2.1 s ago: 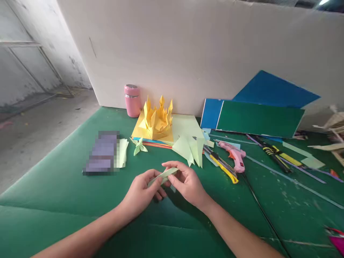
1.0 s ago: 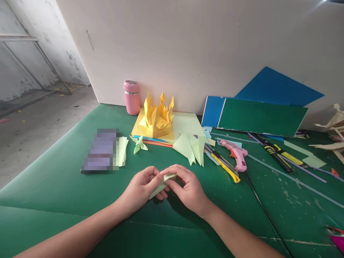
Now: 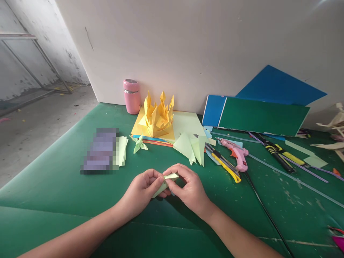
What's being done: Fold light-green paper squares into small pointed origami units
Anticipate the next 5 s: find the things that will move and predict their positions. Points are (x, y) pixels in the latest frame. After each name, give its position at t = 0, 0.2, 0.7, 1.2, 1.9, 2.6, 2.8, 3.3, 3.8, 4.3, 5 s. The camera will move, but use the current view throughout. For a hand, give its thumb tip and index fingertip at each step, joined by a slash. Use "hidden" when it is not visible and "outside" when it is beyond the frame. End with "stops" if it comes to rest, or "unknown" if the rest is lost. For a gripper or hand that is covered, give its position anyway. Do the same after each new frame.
light-green folded paper origami unit: (165, 182) (164, 179) (165, 176) (162, 173) (160, 174) (161, 175) (160, 175) (162, 173) (160, 176) (158, 179) (159, 181)
left hand: (170, 176)/(163, 183) (173, 181)/(165, 184) (171, 177)/(162, 180) (168, 173)/(161, 175) (168, 174)/(161, 172) (168, 176)/(165, 172) (168, 174)/(165, 172) (165, 171)/(165, 173) (167, 175)/(164, 175) (165, 175)/(164, 179) (166, 176)/(164, 182)
right hand: (168, 178)/(164, 178) (168, 179)/(163, 178) (167, 176)/(166, 168) (170, 175)/(169, 178) (168, 181)/(161, 182) (175, 179)/(165, 177) (172, 183)/(163, 178) (166, 188)/(160, 180) (163, 183)/(166, 180) (165, 182)/(163, 181) (165, 182)/(163, 184)

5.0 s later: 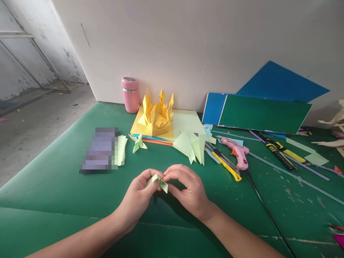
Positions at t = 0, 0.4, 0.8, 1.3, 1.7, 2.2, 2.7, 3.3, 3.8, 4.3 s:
left hand: (165, 175)/(163, 181) (166, 176)/(161, 173) (166, 175)/(162, 176) (167, 180)/(164, 178) (168, 176)/(165, 177) (168, 180)/(165, 178) (169, 179)/(161, 174) (169, 179)/(161, 178) (167, 175)/(156, 165) (166, 174)/(155, 166)
right hand: (164, 181)/(162, 183) (165, 179)/(163, 180) (166, 178)/(165, 179) (168, 178)/(177, 185) (169, 176)/(169, 180) (170, 176)/(176, 184) (169, 172)/(174, 184) (168, 182)/(165, 183) (170, 182)/(167, 179) (162, 182)/(168, 178)

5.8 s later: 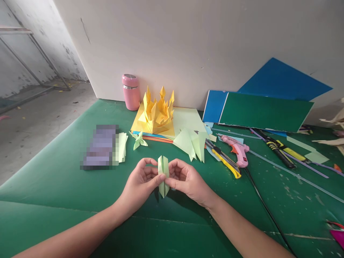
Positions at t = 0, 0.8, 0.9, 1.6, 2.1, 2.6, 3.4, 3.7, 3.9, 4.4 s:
light-green folded paper origami unit: (163, 176) (163, 175) (162, 175) (163, 173) (163, 176) (161, 172) (160, 168) (160, 168) (158, 166) (168, 172)
left hand: (169, 173)/(157, 166) (169, 175)/(159, 166) (169, 176)/(159, 166) (167, 174)/(155, 167) (168, 175)/(156, 169) (166, 170)/(150, 165) (164, 172)/(166, 166) (166, 173)/(164, 166) (163, 168)/(160, 162) (172, 178)/(165, 174)
right hand: (161, 184)/(169, 174) (164, 178)/(169, 176) (164, 179)/(169, 177) (162, 178)/(168, 177) (161, 180)/(170, 180) (158, 181)/(167, 186) (161, 184)/(172, 189) (162, 187)/(172, 191) (163, 185)/(170, 191) (169, 172)/(169, 161)

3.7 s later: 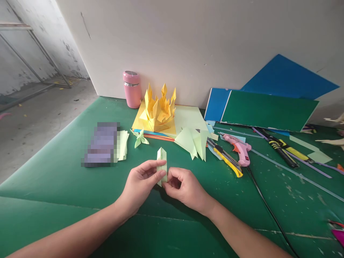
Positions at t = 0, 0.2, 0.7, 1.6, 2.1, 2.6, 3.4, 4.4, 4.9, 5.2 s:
light-green folded paper origami unit: (162, 166) (159, 163) (169, 170) (167, 175) (166, 176) (167, 175) (164, 171) (162, 170) stops
left hand: (168, 171)/(166, 164) (165, 166)/(161, 160) (174, 176)/(167, 172) (172, 170)/(163, 176) (170, 168)/(162, 176) (174, 174)/(164, 178) (169, 167)/(160, 172) (169, 167)/(165, 165) (168, 168)/(167, 167) (169, 168)/(167, 167)
right hand: (163, 185)/(173, 189) (164, 183)/(172, 188) (171, 170)/(170, 159) (169, 172)/(169, 169) (169, 172)/(165, 170) (169, 172)/(167, 174) (170, 173)/(167, 176) (167, 177)/(167, 171) (165, 179)/(165, 172) (167, 175)/(163, 172)

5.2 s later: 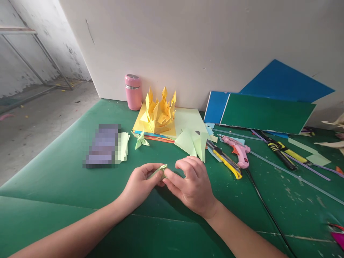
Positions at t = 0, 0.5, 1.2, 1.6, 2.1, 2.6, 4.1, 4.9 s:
left hand: (169, 170)/(167, 169) (168, 167)/(168, 171) (168, 168)/(168, 170) (169, 170)/(166, 172) (169, 171)/(165, 169) (169, 174)/(167, 171) (169, 175)/(163, 174) (169, 171)/(157, 160)
right hand: (167, 176)/(164, 173) (171, 171)/(163, 172) (167, 173)/(167, 172) (165, 174)/(165, 175) (165, 175)/(168, 175) (168, 175)/(174, 177) (169, 175)/(165, 174) (170, 172)/(172, 177)

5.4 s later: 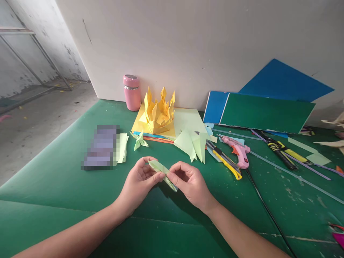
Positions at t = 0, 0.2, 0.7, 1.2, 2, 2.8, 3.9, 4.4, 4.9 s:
left hand: (168, 171)/(157, 164) (168, 173)/(159, 165) (169, 174)/(160, 168) (168, 174)/(156, 167) (169, 173)/(163, 170) (169, 172)/(163, 171) (169, 172)/(164, 171) (167, 171)/(160, 173) (165, 170)/(160, 171)
right hand: (167, 172)/(171, 179) (166, 172)/(171, 178) (163, 177)/(173, 183) (168, 175)/(166, 173) (167, 175)/(167, 172) (167, 175)/(167, 175) stops

